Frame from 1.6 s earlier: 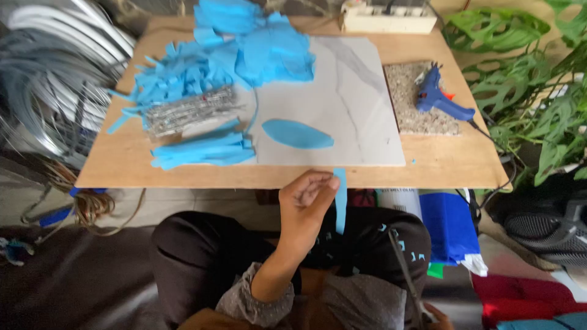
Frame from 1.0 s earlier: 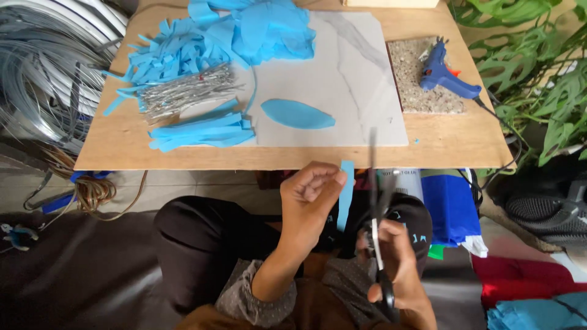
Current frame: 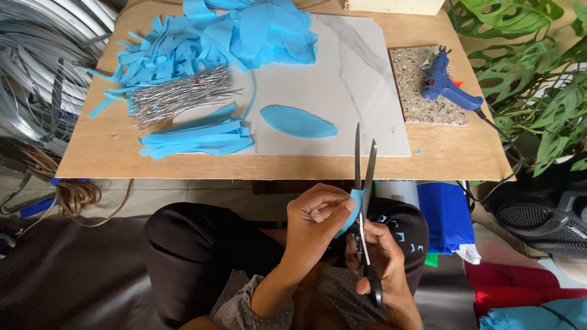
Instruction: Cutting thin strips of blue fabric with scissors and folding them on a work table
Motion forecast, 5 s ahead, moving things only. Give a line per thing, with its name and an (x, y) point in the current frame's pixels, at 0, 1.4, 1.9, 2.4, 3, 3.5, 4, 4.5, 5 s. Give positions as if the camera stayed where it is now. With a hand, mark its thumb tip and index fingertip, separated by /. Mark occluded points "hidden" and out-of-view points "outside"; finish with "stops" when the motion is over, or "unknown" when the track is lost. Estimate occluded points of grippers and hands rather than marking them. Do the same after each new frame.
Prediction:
black-handled scissors: (361, 235) (371, 252) (369, 257) (365, 258) (381, 263) (415, 277) (406, 277) (402, 249) (402, 249)
thin blue fabric strip: (351, 212) (332, 219) (322, 207) (321, 200) (329, 205) (322, 194) (316, 189) (206, 183) (182, 125)
left hand: (352, 205)/(352, 205) (345, 212)/(346, 207) (336, 203)/(328, 191) (332, 198)/(321, 177) (334, 196)/(323, 178) (336, 187)/(336, 170) (321, 187)/(323, 174) (199, 185)/(198, 187) (157, 134)/(126, 113)
right hand: (362, 291)/(360, 221) (368, 309)/(369, 237) (370, 316)/(367, 246) (367, 320)/(362, 250) (376, 300)/(383, 255) (395, 299)/(419, 286) (386, 254)/(391, 232) (239, 192)/(236, 191) (221, 112)/(223, 106)

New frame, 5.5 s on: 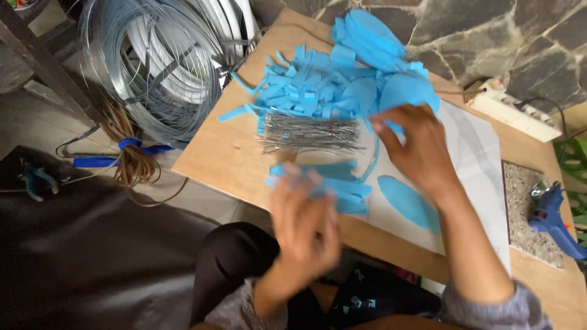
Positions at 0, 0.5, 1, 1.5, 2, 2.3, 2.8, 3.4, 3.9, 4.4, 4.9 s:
thin blue fabric strip: hidden hidden hidden (326, 47) (407, 152) (443, 201) (512, 301) outside outside outside outside
right hand: (374, 123)/(369, 120) (289, 89)/(293, 79) (308, 64)/(308, 67) (385, 41)/(385, 51) (437, 164)/(429, 170) (453, 244)/(443, 250) outside outside outside outside outside

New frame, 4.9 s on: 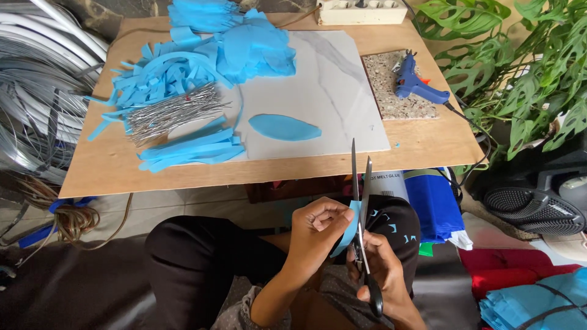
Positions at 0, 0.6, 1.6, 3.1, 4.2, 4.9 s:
black-handled scissors: (361, 243) (363, 244) (360, 252) (412, 261) (330, 222) hidden
thin blue fabric strip: (350, 229) (352, 226) (322, 212) (311, 199) (195, 156) hidden
left hand: (352, 213)/(352, 216) (352, 216)/(352, 219) (335, 208)/(333, 201) (311, 189)/(313, 179) (158, 156)/(155, 152) (132, 145)/(96, 137)
right hand: (361, 296)/(358, 232) (362, 297)/(360, 234) (365, 307)/(360, 245) (400, 294)/(419, 265) (239, 156)/(233, 152) (204, 108)/(197, 79)

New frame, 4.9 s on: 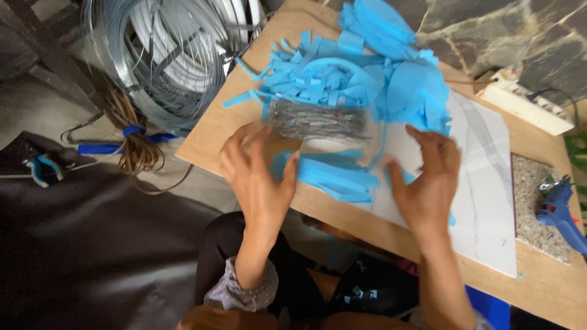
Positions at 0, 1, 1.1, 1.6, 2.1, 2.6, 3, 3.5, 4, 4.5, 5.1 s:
thin blue fabric strip: hidden (429, 62) (450, 164) outside outside outside outside outside outside outside outside
left hand: (293, 156)/(272, 135) (311, 189)/(319, 180) (358, 217)/(370, 209) (496, 310)/(491, 311) outside outside outside outside outside outside outside
right hand: (386, 156)/(405, 127) (434, 76)/(437, 89) (451, 161)/(448, 169) outside outside outside outside outside outside outside outside

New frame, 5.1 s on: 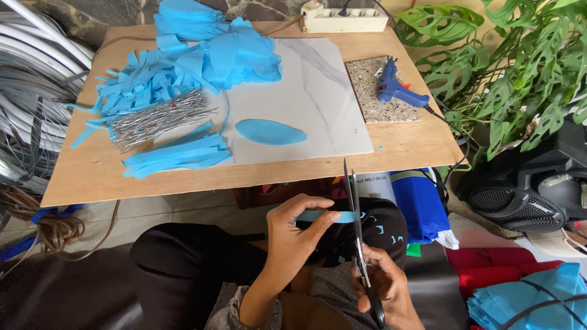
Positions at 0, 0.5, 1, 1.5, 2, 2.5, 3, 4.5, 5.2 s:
black-handled scissors: (360, 255) (358, 260) (359, 271) (392, 266) hidden hidden hidden hidden hidden
thin blue fabric strip: (325, 216) (316, 210) (311, 208) (292, 198) (254, 197) (139, 148) hidden hidden hidden
thin blue fabric strip: hidden hidden hidden hidden hidden hidden hidden (225, 88) (221, 110)
left hand: (337, 212)/(334, 204) (328, 209)/(324, 196) (324, 207)/(318, 191) (299, 192)/(305, 182) (238, 196)/(233, 194) (102, 151)/(102, 158) (114, 150)/(79, 149) (149, 160)/(149, 150) (39, 85)/(41, 84)
right hand: (364, 308)/(355, 253) (364, 315)/(354, 255) (353, 312)/(359, 263) (377, 292)/(396, 274) (269, 214)/(274, 174) (182, 137)/(177, 135) (183, 121)/(173, 91) (224, 75)/(223, 65) (209, 67)/(211, 68)

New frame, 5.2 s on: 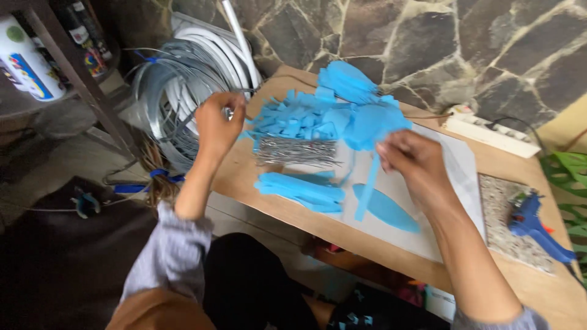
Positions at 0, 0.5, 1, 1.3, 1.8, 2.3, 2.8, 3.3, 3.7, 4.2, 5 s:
thin blue fabric strip: (371, 182) (313, 109) hidden hidden hidden hidden hidden hidden hidden hidden hidden
thin blue fabric strip: hidden hidden (281, 61) (353, 58) (462, 210) (477, 250) (481, 296) (446, 327) outside outside outside
left hand: (244, 103)/(244, 102) (279, 101)/(269, 98) (281, 52)/(282, 54) (347, 52)/(352, 43) (471, 195)/(465, 182) (497, 221)/(489, 226) (486, 278)/(478, 268) (449, 309)/(449, 314) outside outside outside
right hand: (381, 144)/(381, 146) (322, 90)/(327, 78) (365, 99)/(370, 80) (385, 102)/(393, 79) (443, 217)/(441, 224) (453, 306)/(443, 320) outside outside outside outside outside

